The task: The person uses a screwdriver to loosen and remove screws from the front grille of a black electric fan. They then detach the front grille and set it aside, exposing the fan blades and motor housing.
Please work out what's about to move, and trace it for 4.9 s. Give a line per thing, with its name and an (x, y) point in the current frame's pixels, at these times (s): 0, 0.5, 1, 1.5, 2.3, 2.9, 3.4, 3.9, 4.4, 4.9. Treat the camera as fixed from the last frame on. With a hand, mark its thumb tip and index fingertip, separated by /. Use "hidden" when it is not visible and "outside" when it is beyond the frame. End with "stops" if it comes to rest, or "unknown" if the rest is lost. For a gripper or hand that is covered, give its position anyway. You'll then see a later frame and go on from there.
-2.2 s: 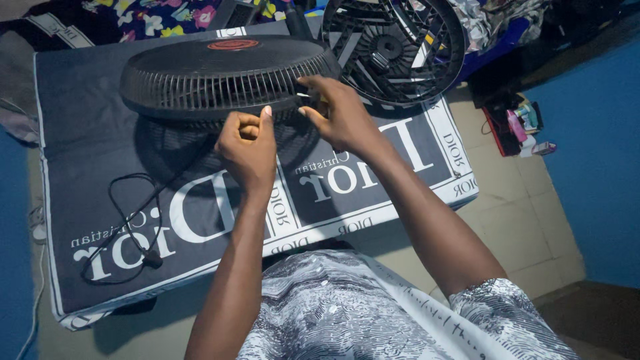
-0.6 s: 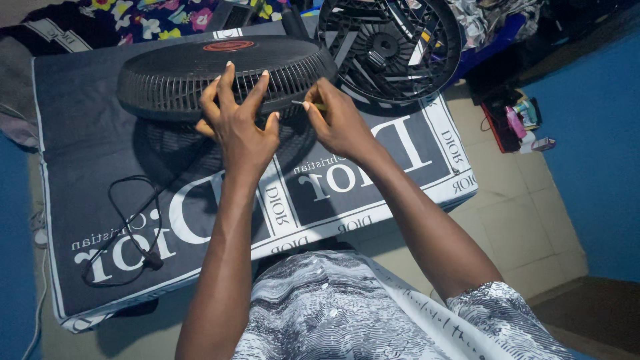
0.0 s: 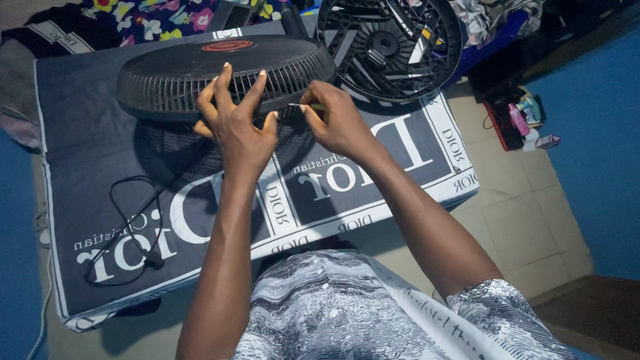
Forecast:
black fan head with grille: (227, 81) (229, 80) (237, 77) (238, 93) (243, 95) (233, 92) (230, 96) stops
small yellow-handled screwdriver: (314, 106) (311, 93) (309, 79) (301, 74) (303, 60) (295, 67) (280, 78) (269, 77) stops
left hand: (275, 121)/(268, 80) (276, 122)/(269, 79) (281, 121)/(274, 76) (296, 137)/(259, 132) (289, 130)/(274, 135) (290, 136)/(275, 132) (283, 140)/(268, 133) (281, 132)/(263, 133) (281, 132)/(264, 135) (276, 133)/(260, 138)
right hand: (303, 107)/(310, 105) (313, 97)/(317, 95) (299, 93)/(306, 76) (295, 95)/(288, 68) (300, 88)/(297, 68) (286, 92)/(283, 73) (272, 97)/(274, 62) (263, 87)/(266, 72) (262, 88)/(266, 69) (264, 89)/(252, 63)

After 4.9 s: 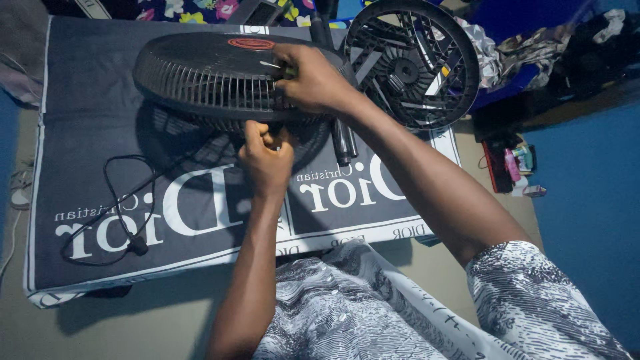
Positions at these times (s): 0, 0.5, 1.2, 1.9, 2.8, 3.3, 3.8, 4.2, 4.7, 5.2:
small yellow-handled screwdriver: (284, 70) (312, 68) (325, 81) (311, 87) (310, 77) (302, 76) (282, 82) (278, 82) (277, 81) (274, 77)
right hand: (279, 85)/(272, 57) (291, 76)/(291, 70) (305, 88)/(311, 86) (297, 93)/(309, 66) (301, 96)/(300, 64) (285, 90)/(283, 70) (274, 94)/(279, 54) (273, 89)/(284, 77) (271, 86)/(282, 78) (266, 80)/(272, 66)

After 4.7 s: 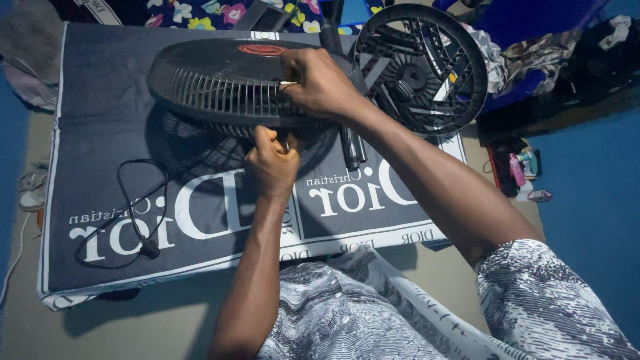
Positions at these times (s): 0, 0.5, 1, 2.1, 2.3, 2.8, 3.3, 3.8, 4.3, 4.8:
black fan head with grille: (256, 86) (255, 84) (256, 83) (253, 82) (253, 83) (246, 82) (246, 84) (240, 86) stops
small yellow-handled screwdriver: (292, 83) (289, 79) (286, 75) (280, 77) (279, 81) (317, 54) (301, 135) (302, 141) (301, 137) (294, 132)
left hand: (290, 137)/(275, 136) (288, 135)/(272, 135) (288, 123)/(273, 135) (283, 124)/(268, 135) (280, 124)/(267, 134) (265, 121)/(253, 133) (267, 122)/(255, 135) stops
right hand: (286, 88)/(297, 80) (281, 82)/(287, 69) (280, 78)/(278, 62) (274, 81)/(274, 63) (281, 86)/(276, 66) (312, 61)/(308, 67) (299, 132)/(301, 141) (295, 128)/(299, 136) (295, 131)/(297, 130) (293, 131)/(297, 129)

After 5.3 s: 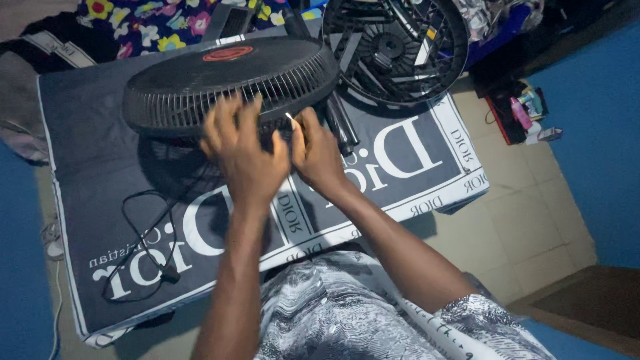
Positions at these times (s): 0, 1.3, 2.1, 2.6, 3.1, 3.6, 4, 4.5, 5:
black fan head with grille: (231, 88) (231, 94) (233, 100) (233, 103) (232, 102) (235, 101) (237, 101) (241, 102) (250, 100)
small yellow-handled screwdriver: (296, 124) (293, 136) (293, 138) (294, 139) (296, 139) (311, 137) (330, 124) (341, 114) (345, 96)
left hand: (276, 139)/(258, 107) (275, 139)/(264, 72) (279, 140)/(268, 78) (278, 132)/(269, 82) (277, 131)/(272, 91) (286, 130)/(284, 98) (286, 132)/(283, 98) (290, 131)/(285, 91) (296, 124)/(280, 81)
right hand: (294, 124)/(298, 123) (291, 132)/(285, 139) (290, 134)/(290, 142) (291, 133)/(286, 144) (291, 135)/(292, 142) (304, 128)/(310, 130) (324, 112)/(327, 116) (332, 100)/(329, 107) (344, 93)/(344, 96)

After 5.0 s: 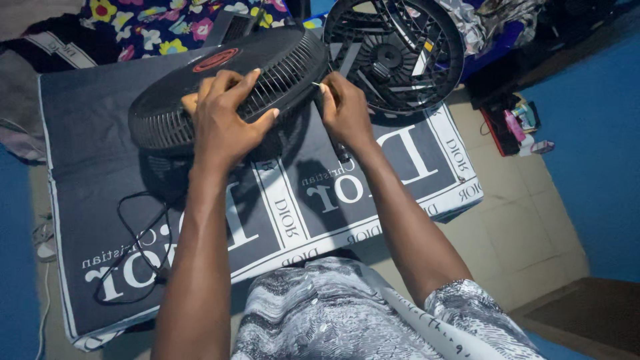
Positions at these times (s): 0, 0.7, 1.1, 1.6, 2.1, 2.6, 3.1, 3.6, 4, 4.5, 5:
black fan head with grille: (228, 92) (234, 95) (230, 97) (223, 109) (219, 109) (226, 98) (229, 90) (237, 86) (249, 94) (274, 106) (285, 124)
small yellow-handled screwdriver: (326, 91) (333, 102) (326, 126) (304, 110) (303, 109) (331, 98) (332, 92) (327, 86) (334, 97) (340, 111) (343, 128)
left hand: (275, 117)/(258, 73) (279, 117)/(263, 76) (276, 117)/(259, 78) (274, 123)/(258, 85) (273, 117)/(256, 84) (270, 116)/(254, 82) (271, 115)/(255, 80) (271, 116)/(254, 81) (273, 120)/(252, 83) (271, 126)/(257, 88) (278, 141)/(273, 110)
right hand: (325, 88)/(326, 91) (325, 94)/(328, 96) (323, 122)/(322, 129) (290, 107)/(289, 121) (291, 107)/(295, 126) (323, 92)/(325, 97) (326, 84)/(325, 88) (322, 85)/(324, 86) (330, 97)/(330, 99) (331, 114)/(338, 112) (337, 131)/(343, 128)

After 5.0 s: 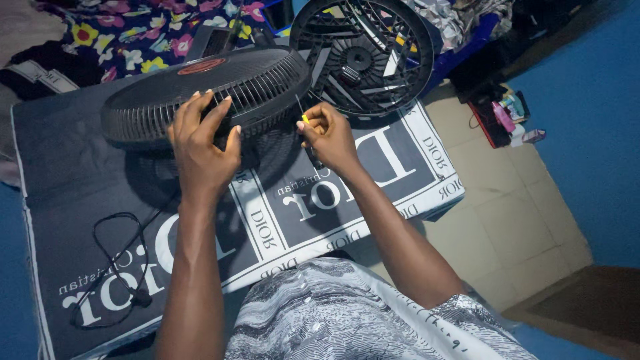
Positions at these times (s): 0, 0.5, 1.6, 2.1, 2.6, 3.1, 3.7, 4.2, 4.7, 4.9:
black fan head with grille: (206, 99) (217, 121) (191, 172) stops
small yellow-handled screwdriver: (305, 119) (313, 147) (365, 177) (374, 193) (349, 216) (347, 220) (342, 223) (338, 217) (360, 221) (360, 221)
left hand: (237, 132)/(228, 102) (242, 152)/(239, 124) (329, 194)/(331, 167) (334, 214)/(325, 187) (317, 245)/(309, 219) (316, 258)/(310, 230) (300, 259)/(293, 233) (274, 251)/(264, 225) (242, 232)/(231, 206) (227, 225)/(214, 198)
right hand: (299, 123)/(305, 119) (306, 149)/(313, 146) (358, 180)/(363, 174) (368, 197)/(373, 192) (349, 219)/(351, 215) (344, 224)/(351, 217) (337, 224)/(342, 213) (319, 218)/(327, 208) (304, 198)/(311, 194) (294, 187)/(300, 184)

